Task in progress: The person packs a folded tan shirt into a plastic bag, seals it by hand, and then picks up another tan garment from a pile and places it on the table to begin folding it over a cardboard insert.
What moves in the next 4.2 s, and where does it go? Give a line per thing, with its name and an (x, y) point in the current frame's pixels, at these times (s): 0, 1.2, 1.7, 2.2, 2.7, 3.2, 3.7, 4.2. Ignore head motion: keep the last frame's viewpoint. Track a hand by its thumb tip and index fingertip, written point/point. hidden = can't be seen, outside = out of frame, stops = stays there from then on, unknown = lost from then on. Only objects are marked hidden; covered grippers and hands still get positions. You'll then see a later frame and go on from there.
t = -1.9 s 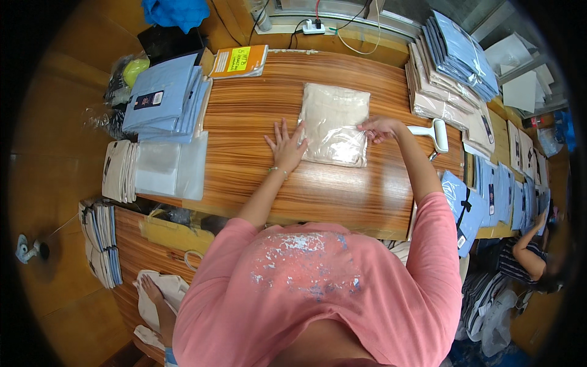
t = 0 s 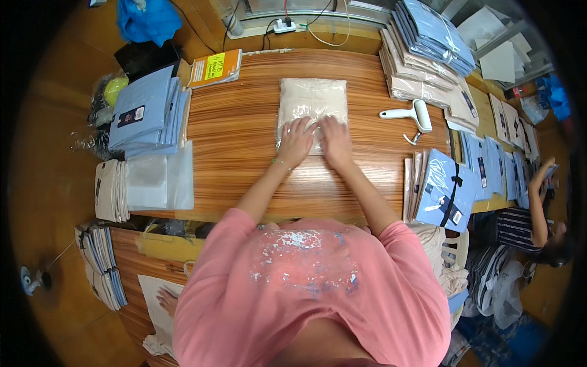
folded tan shirt in clear plastic bag: (313, 116) (316, 88) (313, 129) (314, 135) (314, 128) (315, 177) (316, 170) (299, 171)
left hand: (311, 137)/(315, 123) (285, 87)/(279, 77) (301, 85)/(293, 77) (304, 89)/(297, 80) (303, 92)/(293, 79) (297, 152)/(284, 134) (288, 151)/(275, 141) (260, 162)/(266, 157)
right hand: (325, 134)/(328, 119) (352, 90)/(352, 80) (309, 87)/(312, 77) (307, 92)/(310, 83) (317, 87)/(324, 74) unknown

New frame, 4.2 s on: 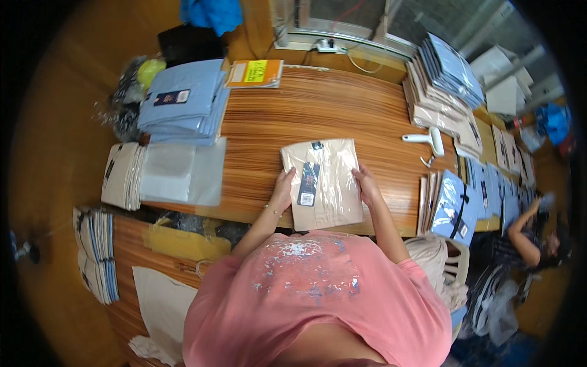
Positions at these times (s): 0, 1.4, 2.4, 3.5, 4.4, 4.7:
folded tan shirt in clear plastic bag: (323, 183) (313, 180) (287, 171) stops
left hand: (294, 168)/(299, 164) (276, 172)/(290, 172) (264, 174)/(261, 172) (147, 157)/(140, 144) (177, 128)/(196, 133) (174, 127)/(197, 133)
right hand: (353, 170)/(350, 162) (373, 180)/(380, 168) (349, 131)/(351, 118) (351, 135)/(351, 122) (344, 134)/(345, 122) (344, 134)/(345, 122)

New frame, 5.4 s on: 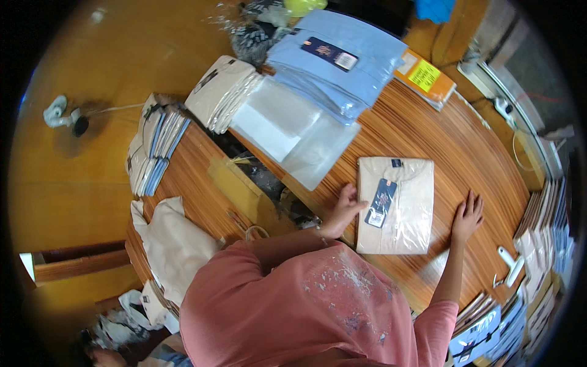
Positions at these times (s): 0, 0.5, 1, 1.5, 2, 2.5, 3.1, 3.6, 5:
folded tan shirt in clear plastic bag: (395, 206) (363, 160) (184, 79) (215, 92) stops
left hand: (367, 199)/(354, 181) (327, 164)/(330, 152) (173, 99)/(176, 92) (207, 102)/(209, 97) (211, 88)/(208, 84) outside outside outside (408, 143)/(410, 103)

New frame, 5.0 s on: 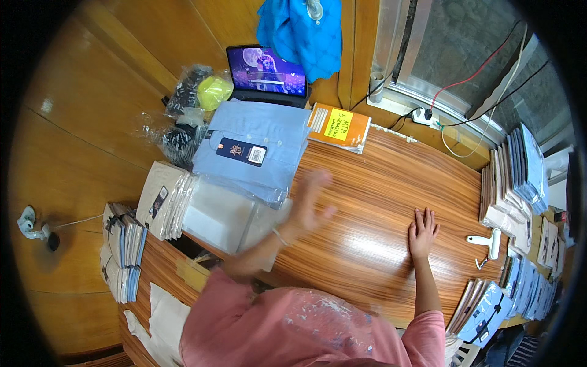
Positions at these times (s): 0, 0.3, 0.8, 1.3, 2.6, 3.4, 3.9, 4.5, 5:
loose tan shirt with tag: hidden hidden (437, 352) (437, 352) (423, 341) (423, 349) (420, 351) (417, 347) (417, 347)
left hand: (337, 207)/(327, 172) (356, 252)/(356, 229) (349, 241)/(348, 222) (334, 228)/(335, 212) (459, 340)/(459, 338) (439, 345)/(441, 344) (424, 360)/(426, 361) (430, 356)/(431, 354) (431, 356)/(432, 354)
right hand: (415, 224)/(419, 211) (415, 225)/(419, 212) (407, 219)/(412, 206) outside (435, 363)/(436, 362) outside (419, 366)/(421, 364) (425, 358)/(425, 359) (426, 360)/(426, 360)

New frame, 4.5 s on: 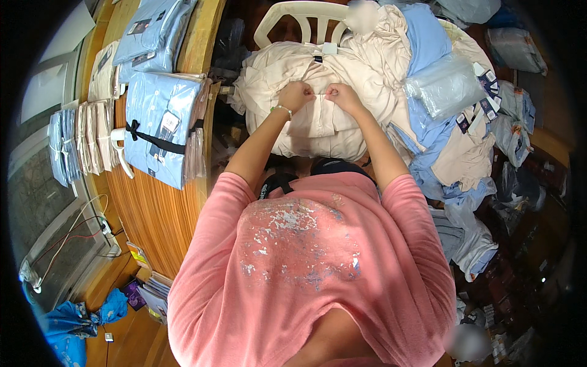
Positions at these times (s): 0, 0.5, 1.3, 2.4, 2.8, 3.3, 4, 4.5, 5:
loose tan shirt with tag: (318, 103) (318, 104) (321, 102) (318, 101) (324, 117) (327, 116) (334, 88) (332, 122) (332, 128)
left hand: (313, 97)/(311, 95) (314, 96)/(312, 93) (322, 98)/(327, 92) (308, 73)/(311, 67) (307, 125)/(311, 121) (322, 128)/(322, 126) (328, 60)/(328, 53) (319, 125)/(321, 120) (319, 129)/(320, 120)
right hand: (325, 97)/(328, 95) (327, 97)/(329, 94) (321, 119)/(329, 119) (343, 85)/(347, 80) (334, 136)/(337, 130) (332, 137)/(337, 132) (383, 69)/(385, 60) (357, 126)/(361, 119) (356, 137)/(360, 132)

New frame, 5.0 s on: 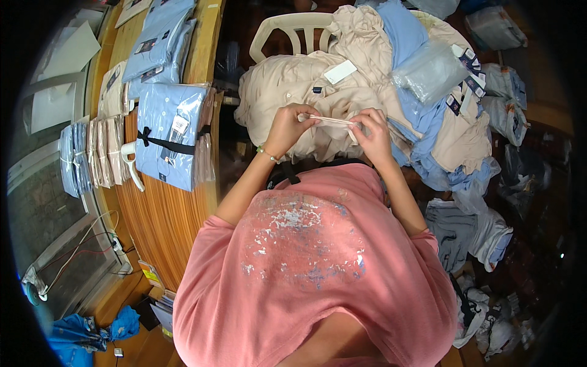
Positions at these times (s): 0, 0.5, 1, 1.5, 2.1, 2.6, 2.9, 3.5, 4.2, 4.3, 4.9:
loose tan shirt with tag: (330, 127) (333, 126) (332, 119) (346, 114) (483, 38) (327, 131) (331, 148) (273, 76) (241, 144) stops
left hand: (317, 123)/(317, 116) (318, 124)/(317, 116) (295, 126)/(294, 103) (285, 121)/(281, 118) unknown
right hand: (352, 126)/(354, 121) (353, 127)/(356, 123) (356, 109)/(357, 88) (420, 108)/(413, 101) unknown

